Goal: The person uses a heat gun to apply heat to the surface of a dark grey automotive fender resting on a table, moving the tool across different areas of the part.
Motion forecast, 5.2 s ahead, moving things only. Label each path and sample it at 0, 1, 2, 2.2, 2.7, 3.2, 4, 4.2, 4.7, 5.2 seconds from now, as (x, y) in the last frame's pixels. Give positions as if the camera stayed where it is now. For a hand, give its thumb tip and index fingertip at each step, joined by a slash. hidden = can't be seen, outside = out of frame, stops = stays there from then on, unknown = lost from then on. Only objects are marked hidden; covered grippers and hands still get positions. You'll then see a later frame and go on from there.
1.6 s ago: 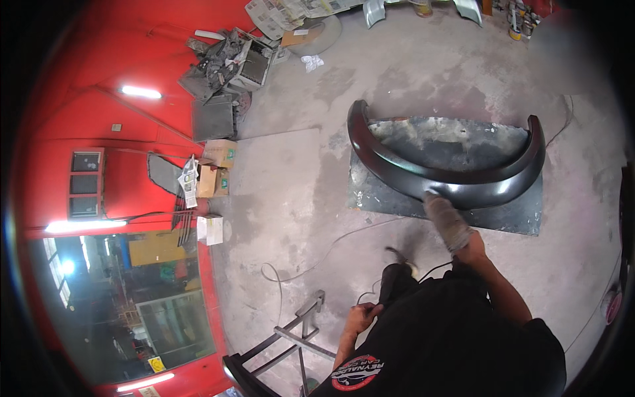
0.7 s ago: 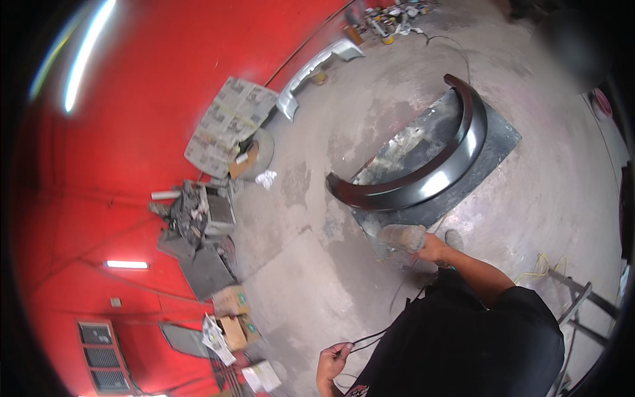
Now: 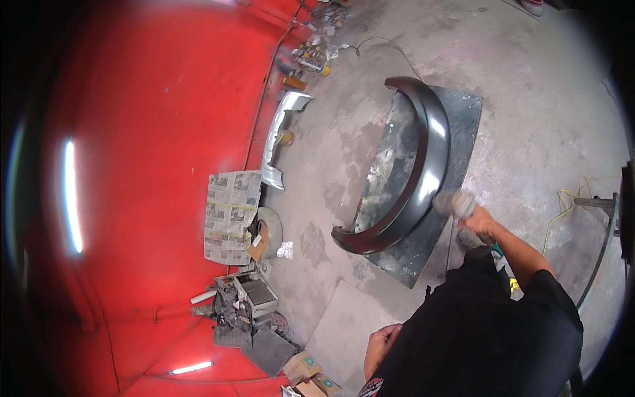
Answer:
grey heat gun: (456, 204) (433, 229) (379, 269) (350, 276) (375, 274) (313, 259) (393, 285) (372, 284) (327, 276) (404, 272)
black power cord: hidden (372, 317) (303, 335) (304, 326) (339, 303) (331, 303) (338, 287) (332, 293) (332, 298) (352, 291)
left hand: (400, 328)/(403, 329) (356, 323)/(358, 322) (290, 337)/(293, 336) (293, 325)/(295, 324) (317, 308)/(319, 311) (314, 316)/(315, 320) (312, 295)/(313, 299) (310, 298)/(309, 301) (310, 296)/(310, 299) (322, 299)/(323, 302)
right hand: (461, 224)/(461, 214) (431, 246)/(436, 234) (375, 283)/(383, 277) (350, 289)/(358, 280) (365, 284)/(375, 283) (314, 270)/(320, 264) (376, 279)/(387, 282) (356, 286)/(368, 287) (325, 289)/(333, 281) (388, 275)/(400, 279)

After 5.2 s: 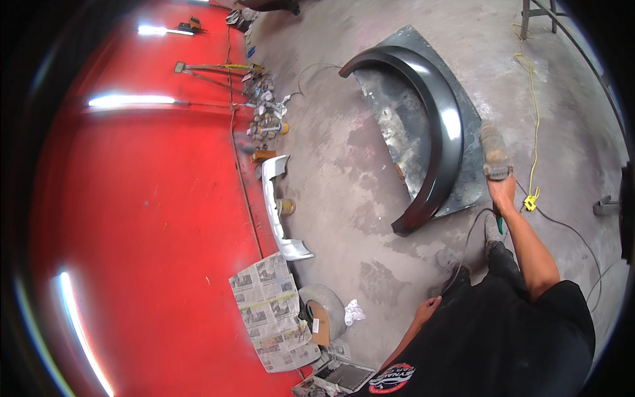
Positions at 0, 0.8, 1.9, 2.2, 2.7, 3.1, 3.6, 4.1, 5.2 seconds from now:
grey heat gun: (494, 154) (470, 172) (390, 263) (426, 228) (489, 186) (413, 263) (452, 220) (489, 127) (504, 131)
black power cord: (462, 260) (457, 261) (447, 306) (451, 289) (461, 283) (446, 312) (454, 294) (478, 237) (489, 237)
left hand: (439, 297)/(442, 304) (430, 306)/(434, 312) (436, 337)/(441, 343) (435, 322)/(438, 329) (440, 312)/(440, 320) (434, 335)/(436, 342) (430, 311)/(433, 319) (455, 284)/(457, 290) (459, 283)/(462, 288)
right hand: (486, 171)/(497, 171) (466, 194)/(475, 179) (402, 268)/(402, 257) (433, 247)/(435, 236) (485, 202)/(492, 198) (420, 276)/(423, 263) (458, 239)/(457, 223) (486, 145)/(490, 138) (511, 150)/(509, 152)

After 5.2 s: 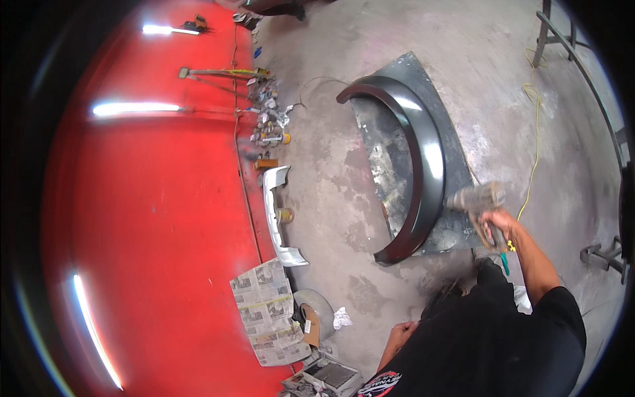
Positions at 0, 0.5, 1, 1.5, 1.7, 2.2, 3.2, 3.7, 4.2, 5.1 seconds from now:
grey heat gun: (479, 198) (469, 152) (426, 269) (490, 162) (491, 178) (397, 286) (366, 305) (362, 297) (375, 281) (363, 296)
black power cord: (451, 287) (443, 293) (448, 285) (452, 278) (451, 287) (387, 376) (385, 309) (376, 303) (368, 313) (387, 310)
left hand: (416, 323)/(419, 327) (413, 321)/(419, 326) (422, 329)/(424, 334) (421, 329)/(425, 331) (424, 325)/(426, 326) (409, 336)/(408, 317) (374, 312)/(373, 315) (371, 307)/(372, 308) (384, 295)/(385, 294) (373, 303)/(378, 306)
right hand: (481, 220)/(480, 220) (462, 172)/(467, 166) (442, 280)/(442, 268) (477, 177)/(483, 180) (480, 194)/(487, 195) (398, 306)/(403, 298) (471, 322)/(479, 309) (479, 325)/(488, 320) (468, 325)/(479, 321) (470, 315)/(480, 310)

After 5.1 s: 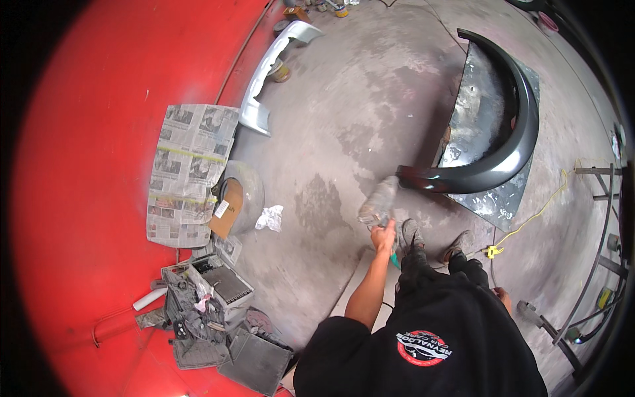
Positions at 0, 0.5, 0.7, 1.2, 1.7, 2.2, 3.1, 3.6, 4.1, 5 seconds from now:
grey heat gun: (378, 203) (382, 204) (377, 204) (371, 209) (431, 209) (489, 215) (526, 231) (388, 237) (461, 212) (442, 203)
black power cord: (400, 238) (409, 238) (411, 230) (405, 232) (402, 252) (439, 242) (456, 235) (421, 235) (461, 262) (461, 268)
left hand: (391, 220)/(386, 226) (398, 214)/(388, 219) (392, 215)/(382, 218) (390, 213)/(379, 219) (447, 226)/(431, 224) (498, 236)/(487, 241) (522, 249)/(512, 244) (404, 234)/(402, 238) (459, 238)/(451, 231) (450, 228)/(441, 221)
right hand: (493, 290)/(495, 291) (493, 295)/(494, 297) (493, 298)/(494, 300) (497, 292)/(498, 292) (512, 293)/(512, 292) (528, 287)/(527, 287) (528, 283)/(528, 282) (533, 289)/(534, 289) (543, 269)/(544, 270) (542, 269)/(543, 269)

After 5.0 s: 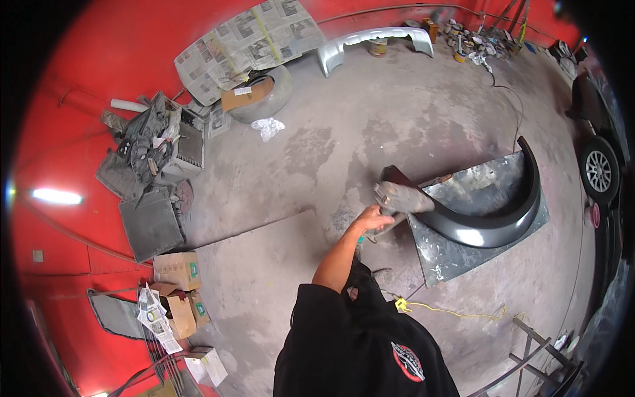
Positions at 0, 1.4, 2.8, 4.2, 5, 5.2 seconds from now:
grey heat gun: (401, 198) (399, 207) (444, 257) (482, 272) (435, 261) (457, 258)
black power cord: (371, 278) (360, 227) (400, 247) (417, 292) (400, 283) (394, 280)
left hand: (392, 221)/(389, 213) (402, 228)/(392, 221) (345, 259)/(351, 244) (363, 289)/(353, 291) (367, 300)/(355, 304) (364, 299)/(353, 303)
right hand: (437, 338)/(437, 341) (421, 347)/(423, 349) (424, 265)/(435, 261) (479, 288)/(482, 281) (440, 282)/(443, 268) (454, 278)/(459, 267)

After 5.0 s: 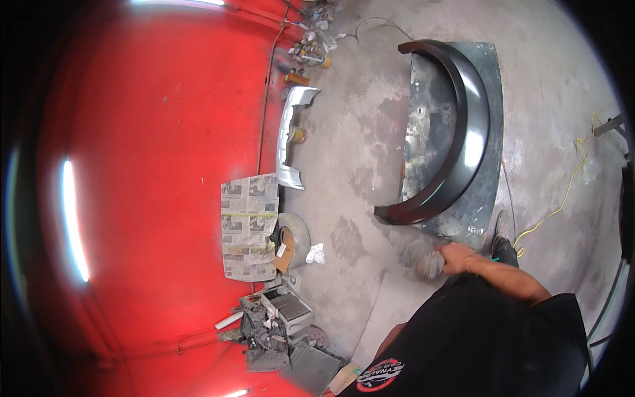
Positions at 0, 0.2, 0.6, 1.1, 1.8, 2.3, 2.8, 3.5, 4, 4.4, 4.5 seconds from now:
grey heat gun: (423, 260) (436, 238) (460, 201) (433, 251) (525, 105) (501, 184) (489, 63) (461, 41) (479, 63) (477, 52) (483, 53)
black power cord: (443, 280) (433, 285) (457, 258) (434, 288) (519, 211) (509, 269) (510, 193) (536, 115) (560, 70) (539, 40) (524, 36)
left hand: (417, 321)/(419, 326) (418, 320)/(420, 326) (414, 321)/(417, 326) (419, 316)/(422, 322) (487, 299)/(487, 315) (505, 291)/(510, 306) (504, 258)/(508, 275) (580, 152)/(590, 167) unknown
right hand: (443, 267)/(440, 252) (447, 254)/(449, 238) (462, 223)/(470, 209) (449, 266)/(446, 251) (525, 125)/(527, 125) (520, 189)/(505, 181) (499, 82)/(497, 78) (475, 49)/(475, 48) (492, 53)/(485, 56) (495, 47)/(485, 53) (495, 43)/(486, 51)

